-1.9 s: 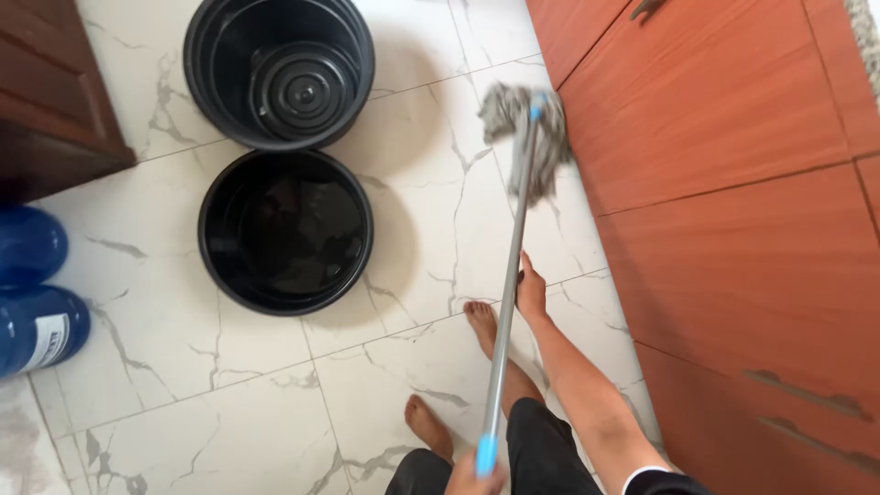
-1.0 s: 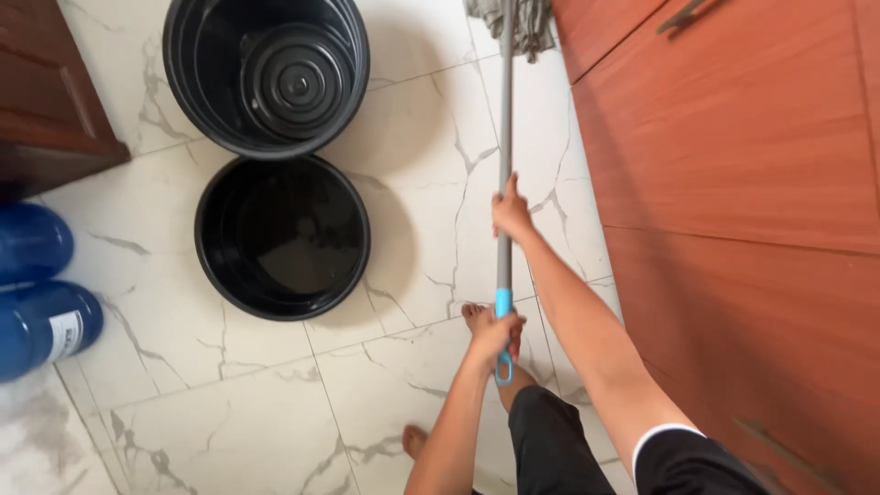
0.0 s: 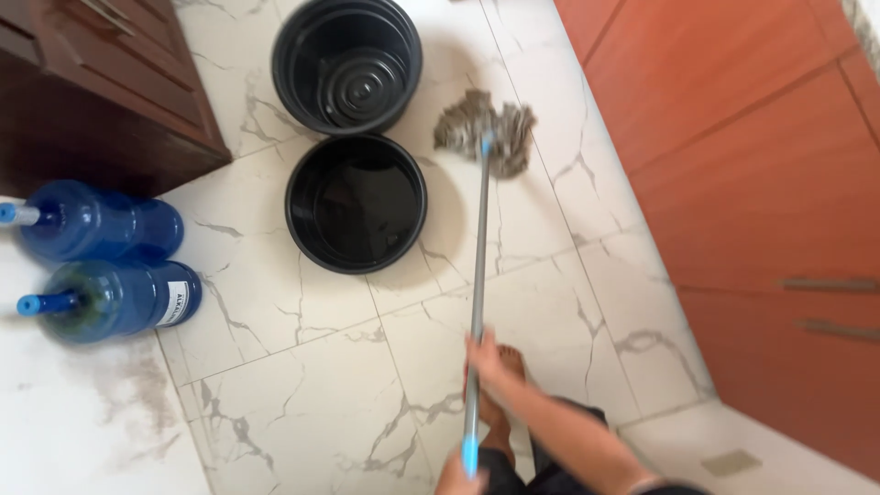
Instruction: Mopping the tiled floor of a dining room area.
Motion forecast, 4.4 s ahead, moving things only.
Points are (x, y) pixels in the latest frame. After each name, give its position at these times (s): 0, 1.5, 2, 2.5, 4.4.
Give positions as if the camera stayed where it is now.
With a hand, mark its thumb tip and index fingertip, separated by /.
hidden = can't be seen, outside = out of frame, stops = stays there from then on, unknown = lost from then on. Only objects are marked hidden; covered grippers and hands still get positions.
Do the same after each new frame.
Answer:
grey string mop with blue-tipped handle: (480, 254) (533, 440) outside (545, 480) outside
right hand: (466, 339)/(475, 338) (484, 471)/(490, 447) outside outside outside

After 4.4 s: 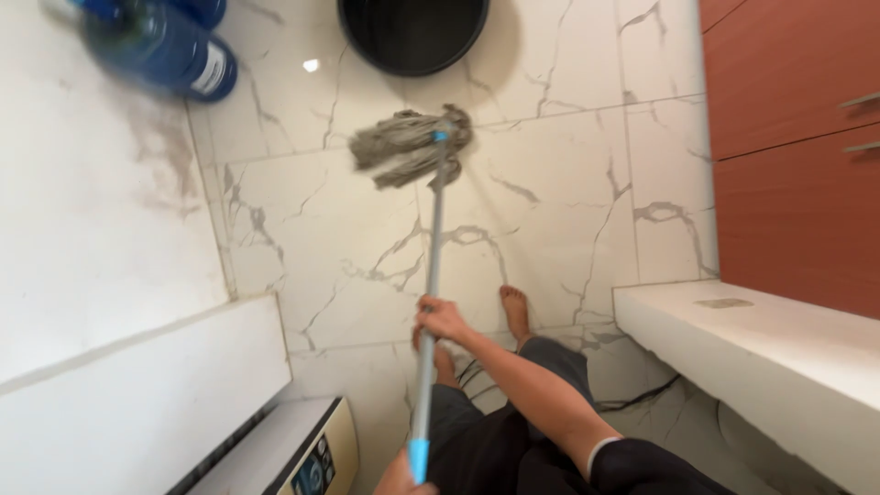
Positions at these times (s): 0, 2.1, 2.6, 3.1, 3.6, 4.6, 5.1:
grey string mop with blue-tipped handle: (435, 254) (222, 242) (212, 256) (271, 372) (283, 270) (311, 295) (437, 278)
left hand: outside/(421, 450) (304, 371)/(304, 356) (312, 400)/(306, 401) (435, 463)/(427, 457) (407, 384)/(399, 378) (471, 245)/(465, 247) unknown
right hand: (419, 319)/(418, 314) (272, 294)/(272, 257) (266, 304)/(266, 265) (312, 409)/(301, 372) (346, 296)/(338, 270) (376, 276)/(350, 263) (540, 287)/(536, 278)

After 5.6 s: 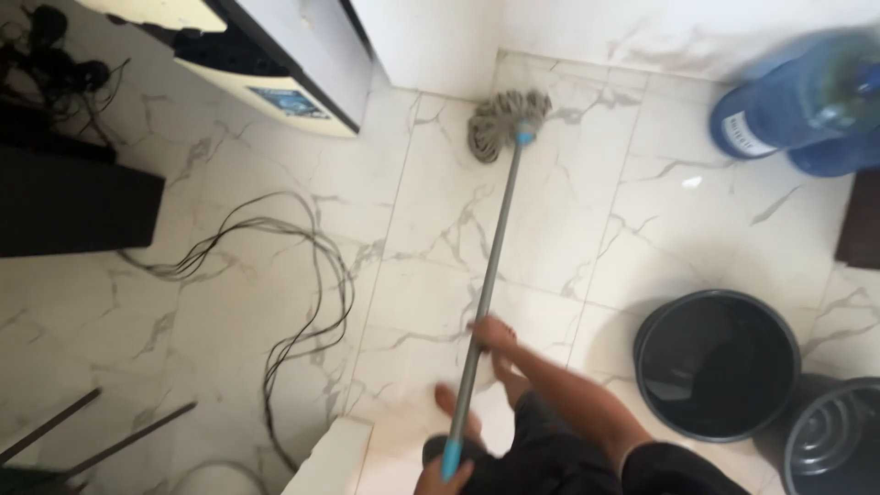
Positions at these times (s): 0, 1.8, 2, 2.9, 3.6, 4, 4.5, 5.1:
grey string mop with blue-tipped handle: (494, 258) (414, 326) (416, 265) (298, 299) (304, 291) (394, 303) (417, 456) (393, 308)
right hand: (468, 333)/(480, 335) (397, 403)/(423, 358) (405, 321)/(429, 285) (260, 370)/(302, 332) (239, 345)/(247, 348) (333, 320)/(335, 318) (373, 432)/(397, 419) (322, 297)/(332, 291)

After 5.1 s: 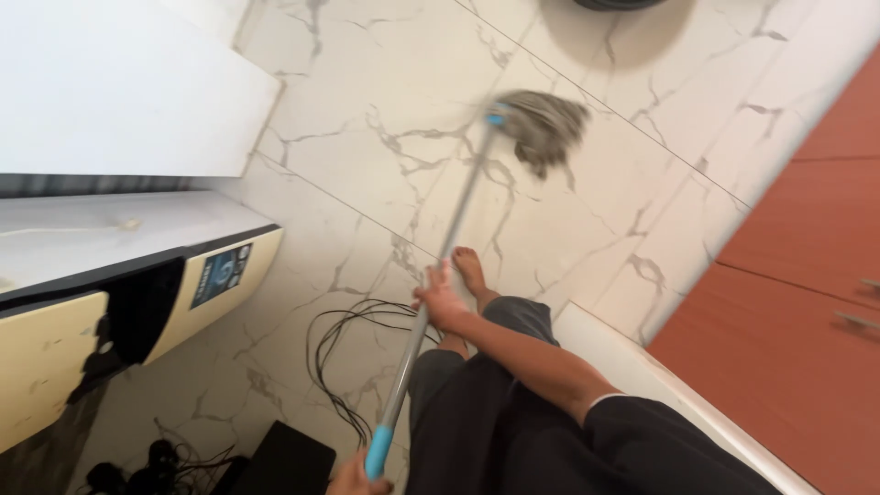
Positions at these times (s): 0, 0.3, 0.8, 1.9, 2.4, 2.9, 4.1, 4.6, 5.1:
grey string mop with blue-tipped handle: (451, 237) (357, 225) (471, 264) (408, 288) (347, 301) (541, 334) (457, 274) (307, 259) (468, 226)
left hand: (388, 466)/(384, 450) (428, 464)/(419, 457) (355, 486)/(354, 479) outside outside outside unknown
right hand: (418, 301)/(416, 291) (368, 309)/(366, 296) (441, 334)/(437, 323) (391, 350)/(379, 339) (355, 371)/(344, 364) (487, 366)/(488, 357) (408, 300)/(426, 307) (300, 327)/(311, 293) (436, 281)/(454, 255)

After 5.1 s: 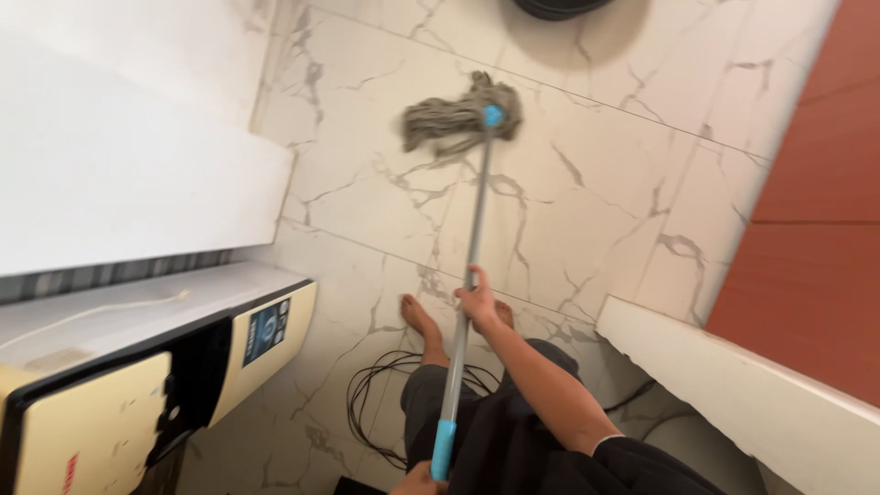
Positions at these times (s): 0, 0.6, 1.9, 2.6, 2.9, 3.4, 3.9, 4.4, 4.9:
grey string mop with blue-tipped handle: (476, 237) (658, 311) (396, 246) (682, 300) (728, 327) (660, 275) (338, 274) (259, 320) (561, 357)
right hand: (457, 293)/(469, 267) (575, 332)/(586, 336) (407, 338)/(420, 306) (615, 354)/(631, 333) (651, 345)/(655, 330) (595, 271)/(607, 274) (332, 303)/(342, 296) (293, 348)/(290, 342) (484, 373)/(493, 365)

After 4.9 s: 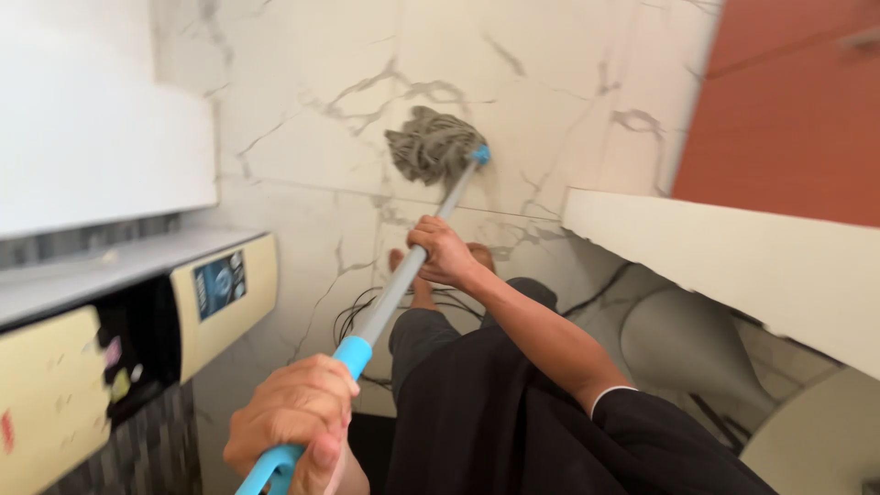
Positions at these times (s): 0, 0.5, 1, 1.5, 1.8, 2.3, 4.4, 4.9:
grey string mop with blue-tipped handle: (447, 206) (615, 189) (490, 207) (183, 310) (139, 348) (371, 329) (470, 441) (500, 457)
left hand: (333, 444)/(327, 435) (484, 233)/(471, 254) (288, 314)/(298, 316) outside outside outside unknown
right hand: (408, 259)/(414, 249) (542, 218)/(549, 213) (439, 241)/(446, 238) (231, 344)/(231, 338) (218, 366)/(214, 359) (363, 374)/(360, 367) outside (478, 447)/(483, 444)

